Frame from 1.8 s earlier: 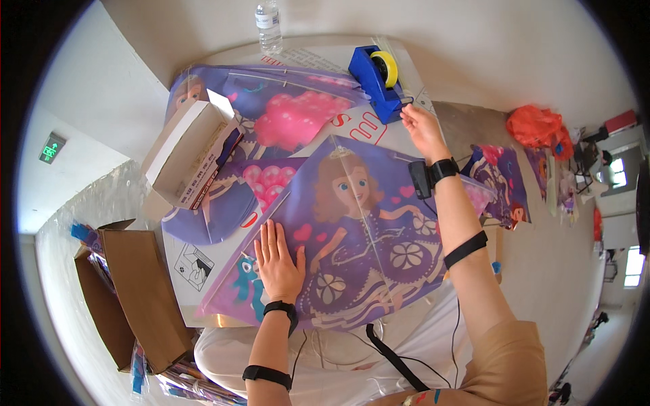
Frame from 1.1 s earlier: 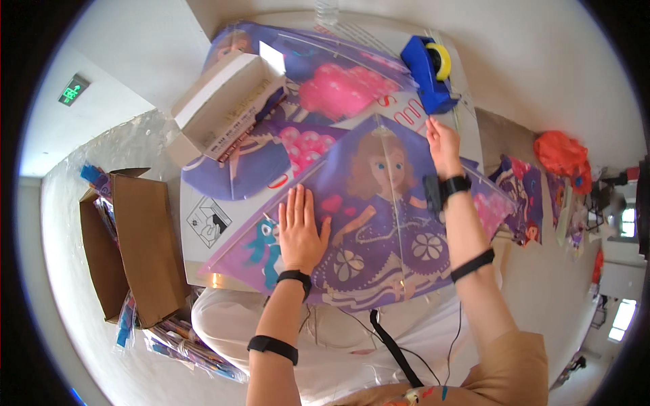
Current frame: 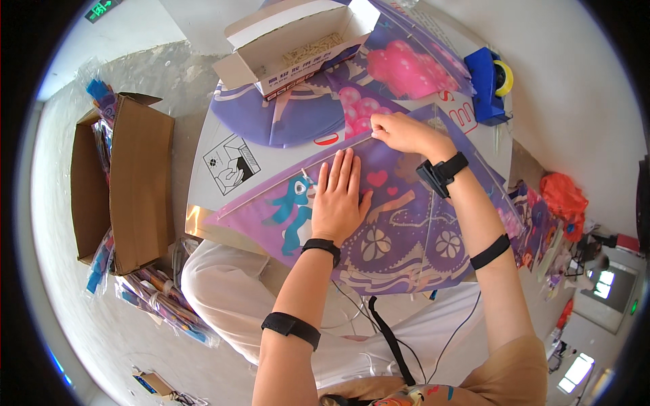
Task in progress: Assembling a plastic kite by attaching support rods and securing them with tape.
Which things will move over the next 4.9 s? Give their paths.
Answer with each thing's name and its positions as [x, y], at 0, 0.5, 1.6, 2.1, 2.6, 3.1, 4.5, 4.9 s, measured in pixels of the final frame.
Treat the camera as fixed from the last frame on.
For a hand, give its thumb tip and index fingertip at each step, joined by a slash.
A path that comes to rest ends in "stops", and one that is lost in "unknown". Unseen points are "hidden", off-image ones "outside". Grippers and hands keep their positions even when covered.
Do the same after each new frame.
piece of clear tape: hidden hidden hidden hidden hidden [491, 129] [339, 154] hidden
right hand: [374, 132]/[381, 129] [372, 135]/[381, 129] [386, 115]/[392, 119] [522, 109]/[521, 109] [507, 95]/[506, 99] [497, 128]/[494, 126] [342, 150]/[357, 145] [403, 166]/[400, 170]

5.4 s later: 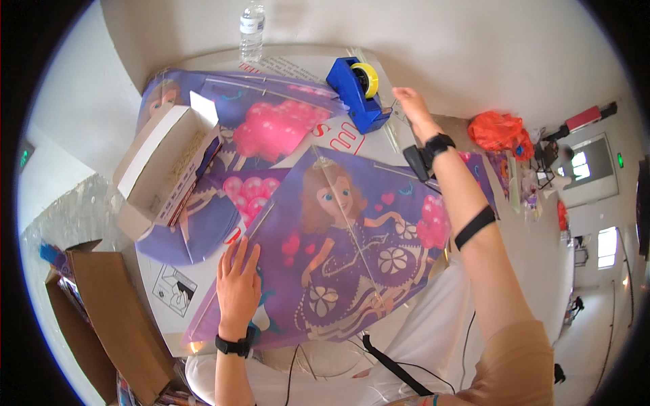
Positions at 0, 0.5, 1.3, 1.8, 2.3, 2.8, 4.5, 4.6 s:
piece of clear tape: hidden hidden [284, 243] [213, 289] [217, 289] [226, 290] [375, 116] [374, 116]
left hand: [251, 273]/[255, 247] [234, 264]/[240, 247] [188, 278]/[185, 263] [198, 286]/[194, 279] [202, 283]/[201, 282] [220, 286]/[217, 282] [376, 107]/[377, 99] [377, 108]/[378, 99]
right hand: [396, 85]/[396, 86] [387, 92]/[389, 97] [295, 223]/[293, 221] [224, 287]/[234, 277] [225, 286]/[234, 276] [234, 290]/[240, 285] [373, 115]/[379, 117] [372, 115]/[378, 118]

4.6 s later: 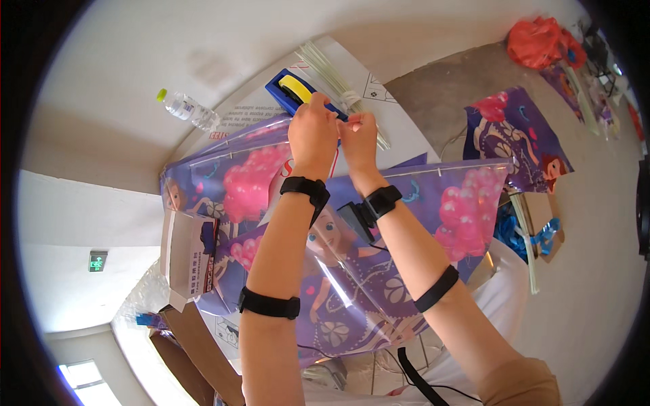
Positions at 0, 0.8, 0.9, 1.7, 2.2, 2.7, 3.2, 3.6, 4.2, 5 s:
piece of clear tape: [338, 122] [280, 376] [267, 388] [233, 344] [246, 331] [252, 329] [258, 323] [258, 322] [259, 323] hidden
left hand: [332, 113]/[327, 103] [281, 376]/[218, 352] [274, 387]/[215, 371] [234, 345]/[200, 324] [240, 333]/[211, 314] [245, 326]/[222, 310] [254, 322]/[239, 314] [254, 319]/[240, 313] [256, 319]/[242, 313] [260, 319]/[242, 315]
right hand: [338, 120]/[350, 117] [290, 372]/[283, 362] [285, 387]/[274, 380] [255, 336]/[261, 317] [255, 332]/[260, 331] [259, 327]/[262, 329] [261, 323]/[265, 324] [261, 324]/[264, 326] [259, 324]/[266, 328] [271, 334]/[275, 330]

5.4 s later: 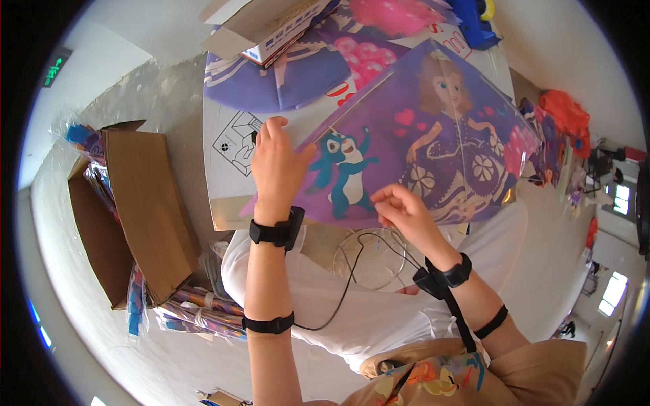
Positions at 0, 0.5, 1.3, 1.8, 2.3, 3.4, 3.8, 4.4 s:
purple princess kite with rods: [445, 137] [444, 140] [420, 137] [416, 133] [460, 148] stops
left hand: [313, 149]/[282, 124] [313, 126]/[308, 122] [320, 113]/[307, 112] [302, 130]/[291, 130] [428, 231]/[435, 214] [460, 270]/[462, 256] [463, 279]/[466, 259] [462, 286]/[463, 263]
right hand: [379, 204]/[376, 202] [443, 253]/[439, 249] [454, 254]/[452, 251] [457, 256]/[457, 251] [467, 267]/[474, 253] [491, 273]/[496, 269] [478, 277]/[490, 268] [480, 276]/[488, 273]

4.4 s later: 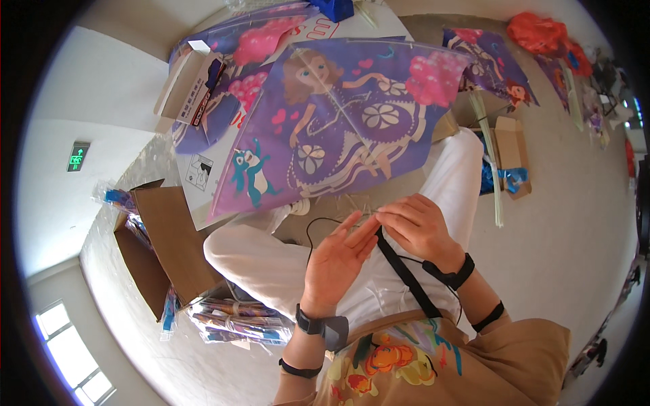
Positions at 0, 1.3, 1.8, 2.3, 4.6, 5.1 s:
purple princess kite with rods: [335, 117] [332, 112] [323, 108] [316, 111] stops
purple kite sheet with red-haired princess: hidden hidden hidden hidden [218, 315] [308, 256]
left hand: [337, 231]/[362, 212] [265, 186]/[266, 194] [249, 174]/[247, 177] [326, 188]/[322, 188] [202, 325]/[174, 287] [360, 185]/[358, 193]
right hand: [388, 223]/[384, 214] [444, 200]/[439, 204] [434, 208]/[429, 212] [407, 198]/[402, 190] [402, 182]/[416, 162] [376, 238]/[366, 197]

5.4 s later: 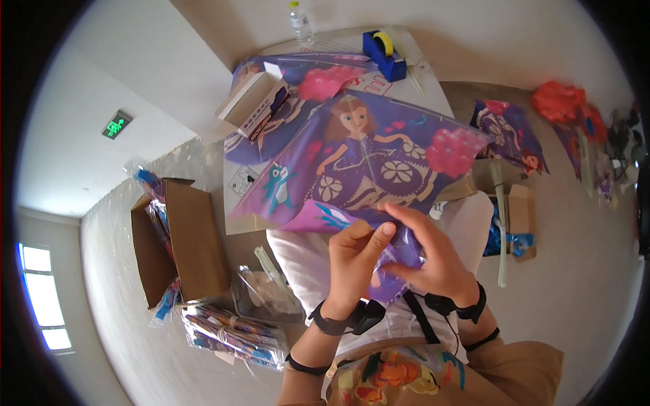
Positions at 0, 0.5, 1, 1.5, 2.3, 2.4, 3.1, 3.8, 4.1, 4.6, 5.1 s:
purple kite sheet with red-haired princess: [371, 249] [393, 253] [346, 241] [360, 213] [348, 209] [347, 208] [365, 209] [369, 215] [373, 215] [381, 198] [375, 210]
left hand: [385, 226]/[388, 236] [291, 219]/[325, 215] [348, 226]/[344, 224] [375, 254]/[370, 251] [382, 225]/[375, 231] [381, 225]/[375, 230] [374, 237]/[372, 236] [396, 252]/[393, 247] [388, 251]/[387, 246] [371, 246]/[370, 243] [392, 245]/[389, 238]
right hand: [391, 255]/[393, 207] [521, 292]/[511, 295] [423, 281]/[394, 268] [380, 246]/[386, 238] [400, 222]/[396, 206] [401, 221]/[398, 205] [392, 230]/[395, 222] [403, 233]/[401, 223] [402, 236]/[397, 230] [376, 251]/[385, 226] [404, 232]/[400, 228]

